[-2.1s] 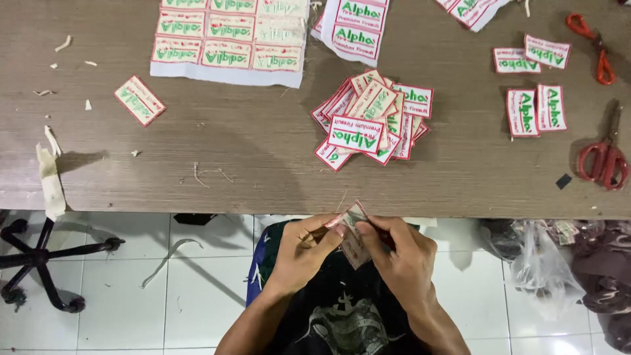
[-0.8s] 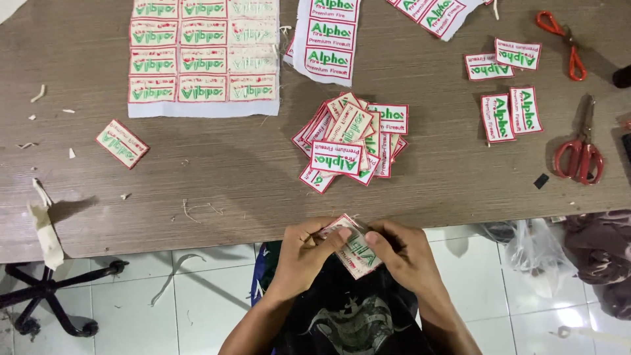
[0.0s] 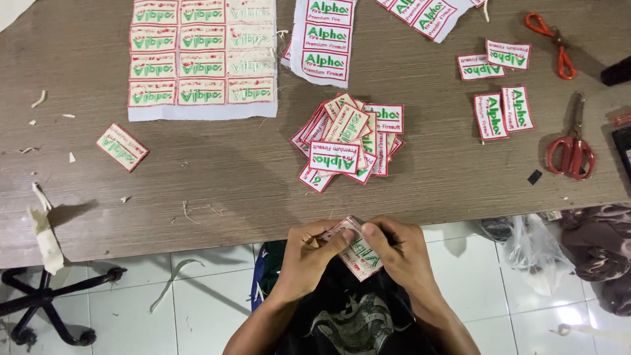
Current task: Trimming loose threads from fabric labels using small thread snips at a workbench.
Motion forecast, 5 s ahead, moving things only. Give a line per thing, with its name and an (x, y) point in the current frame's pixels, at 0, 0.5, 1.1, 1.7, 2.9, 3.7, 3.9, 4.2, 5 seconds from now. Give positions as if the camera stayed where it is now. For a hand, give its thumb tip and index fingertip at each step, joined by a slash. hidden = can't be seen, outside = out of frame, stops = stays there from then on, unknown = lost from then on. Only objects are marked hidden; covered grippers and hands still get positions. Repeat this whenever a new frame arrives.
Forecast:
red-bordered Alpha fabric label: (355, 248) (339, 213) (340, 215) (328, 210) (327, 221) (338, 229) (343, 246) (346, 244) (318, 221)
left hand: (354, 233)/(359, 229) (354, 250)/(360, 245) (342, 222)/(340, 214) (336, 216)/(333, 207) (331, 229)/(330, 222) (339, 238)/(339, 226) (326, 241)/(347, 245) (328, 250)/(335, 212) (334, 231)/(329, 224)
right hand: (365, 227)/(365, 242) (367, 235)/(364, 239) (358, 218)/(365, 215) (360, 227)/(360, 237) (373, 235)/(380, 231) (370, 225)/(372, 230) (378, 247)/(369, 243) (362, 239)/(366, 237) (370, 235)/(364, 260)

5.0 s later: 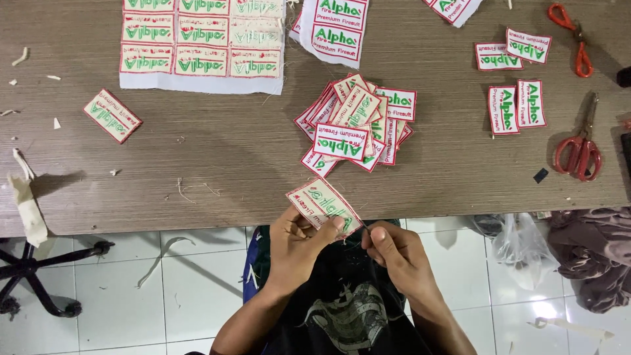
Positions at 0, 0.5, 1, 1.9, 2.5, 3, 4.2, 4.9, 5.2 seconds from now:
red-bordered Alpha fabric label: (324, 209) (323, 210) (326, 212) (331, 219) (334, 222) (342, 225) (338, 232) (345, 239) (342, 239)
left hand: (341, 221)/(335, 213) (339, 219)/(332, 216) (343, 223)/(336, 223) (346, 230)/(342, 225) (348, 232)/(343, 226) (354, 237)/(352, 226) (340, 223)/(331, 243) (346, 231)/(337, 251) (345, 234)/(342, 216)
right hand: (376, 226)/(367, 251) (374, 225)/(376, 254) (371, 224)/(375, 253) (369, 225)/(377, 252) (369, 223)/(383, 251) (372, 210)/(368, 213) (371, 229)/(376, 255) (373, 229)/(372, 253) (367, 239)/(360, 247)

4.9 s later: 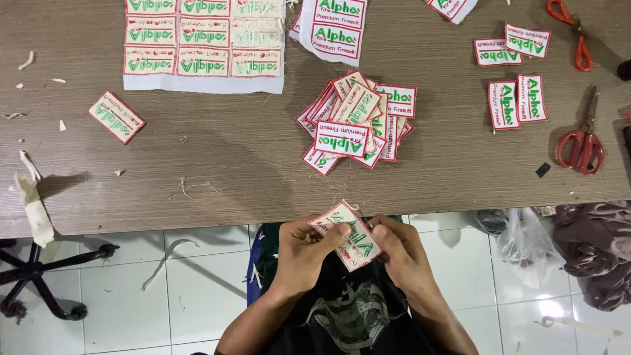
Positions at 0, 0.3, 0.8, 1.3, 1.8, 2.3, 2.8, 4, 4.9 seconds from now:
red-bordered Alpha fabric label: (346, 235) (344, 235) (349, 243) (350, 247) (348, 251) (349, 252) (351, 261) (348, 249) (333, 223)
small red-handled thread snips: hidden hidden hidden hidden hidden hidden (420, 209) (380, 241) (378, 239)
left hand: (347, 226)/(339, 246) (346, 230)/(343, 212) (348, 227)/(350, 224) (348, 229)/(351, 223) (346, 226)/(351, 227) (348, 227)/(350, 226) (353, 238)/(354, 233) (341, 226)/(347, 220) (332, 246)/(338, 235)
right hand: (373, 224)/(373, 249) (368, 234)/(362, 243) (367, 230)/(369, 251) (367, 228)/(369, 251) (365, 230)/(365, 251) (365, 226)/(375, 255) (404, 204)/(393, 201) (359, 239)/(376, 253) (364, 242)/(380, 230)

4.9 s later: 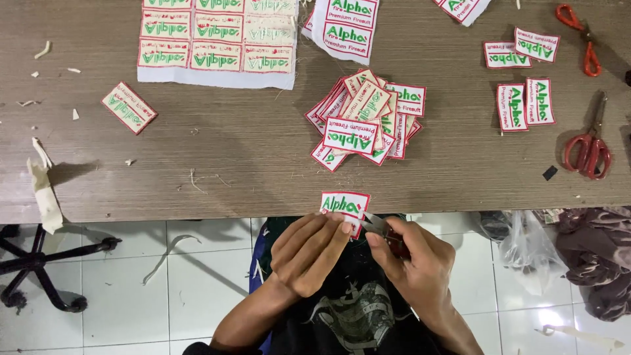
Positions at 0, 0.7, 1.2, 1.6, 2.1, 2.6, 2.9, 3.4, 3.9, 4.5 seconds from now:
red-bordered Alpha fabric label: (343, 214) (347, 220) (358, 205) (355, 203) (333, 211) (334, 225) (335, 233) (336, 238) stops
small red-handled thread snips: (385, 234) (408, 231) (416, 197) (412, 200) (372, 263) (376, 223) (381, 222) (373, 225) (384, 223) (390, 224)
left hand: (342, 237)/(348, 225) (344, 243)/(349, 233) (277, 224)/(329, 205) (299, 195)/(305, 195) (315, 225)/(331, 215) (324, 220)/(330, 206) (325, 228)/(328, 203) (328, 232)/(334, 204) (329, 237)/(333, 206) (330, 230)/(337, 210)
right hand: (372, 236)/(388, 225) (374, 235)/(383, 200) (395, 192)/(389, 198) (389, 200)/(385, 204) (360, 237)/(353, 233) (362, 225)/(378, 214) (361, 226)/(379, 211) (357, 226)/(374, 216) (370, 223)/(378, 218) (366, 222)/(367, 222)

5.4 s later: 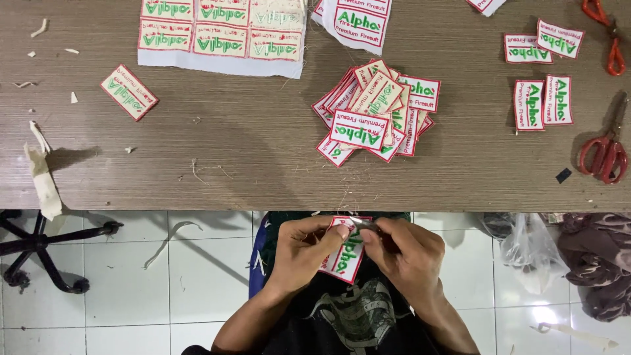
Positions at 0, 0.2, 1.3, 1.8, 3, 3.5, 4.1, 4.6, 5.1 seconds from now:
small red-handled thread snips: (377, 232) (385, 229) (398, 232) (393, 228) (389, 230) (382, 229) (388, 234) (382, 230) (383, 236)
left hand: (346, 228)/(353, 229) (341, 227)/(344, 238) (350, 234)/(352, 232) (344, 228)/(350, 223) (345, 229)/(350, 227) (347, 231)/(351, 228) (344, 230)/(346, 236) stops
right hand: (365, 231)/(378, 227) (375, 236)/(385, 226) (366, 231)/(367, 234) (370, 230)/(388, 216) (375, 232)/(394, 218) (372, 232)/(383, 219) (376, 238)/(383, 223) (367, 236)/(380, 217) (371, 240)/(376, 223)

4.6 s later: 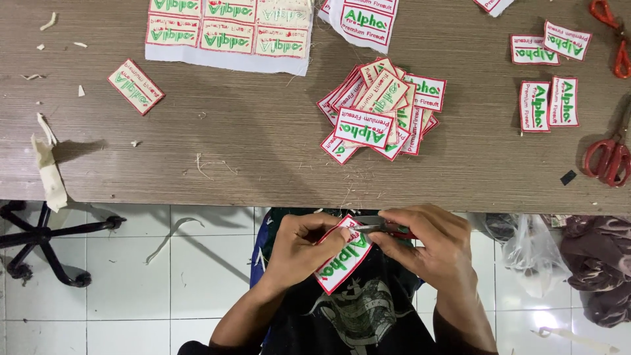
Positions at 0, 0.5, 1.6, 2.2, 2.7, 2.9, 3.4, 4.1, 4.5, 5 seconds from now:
red-bordered Alpha fabric label: (340, 253) (337, 253) (344, 229) (330, 218) (335, 223) (332, 228) (329, 223) (324, 217) (323, 218) (326, 208)
left hand: (348, 230)/(348, 237) (340, 233)/(346, 233) (334, 226)/(345, 196) (339, 219)/(342, 226) (343, 227)/(348, 229) (344, 228)/(348, 208) (340, 224)/(337, 240) (335, 220)/(338, 220) (336, 220)/(339, 224) (334, 211)/(338, 210)
right hand: (371, 233)/(385, 215) (375, 237)/(380, 220) (376, 213)/(373, 219) (376, 219)/(392, 210) (374, 229)/(389, 213) (378, 231)/(387, 221) (370, 240)/(387, 223) (367, 234)/(388, 221) (367, 235)/(386, 222) (374, 236)/(389, 221)

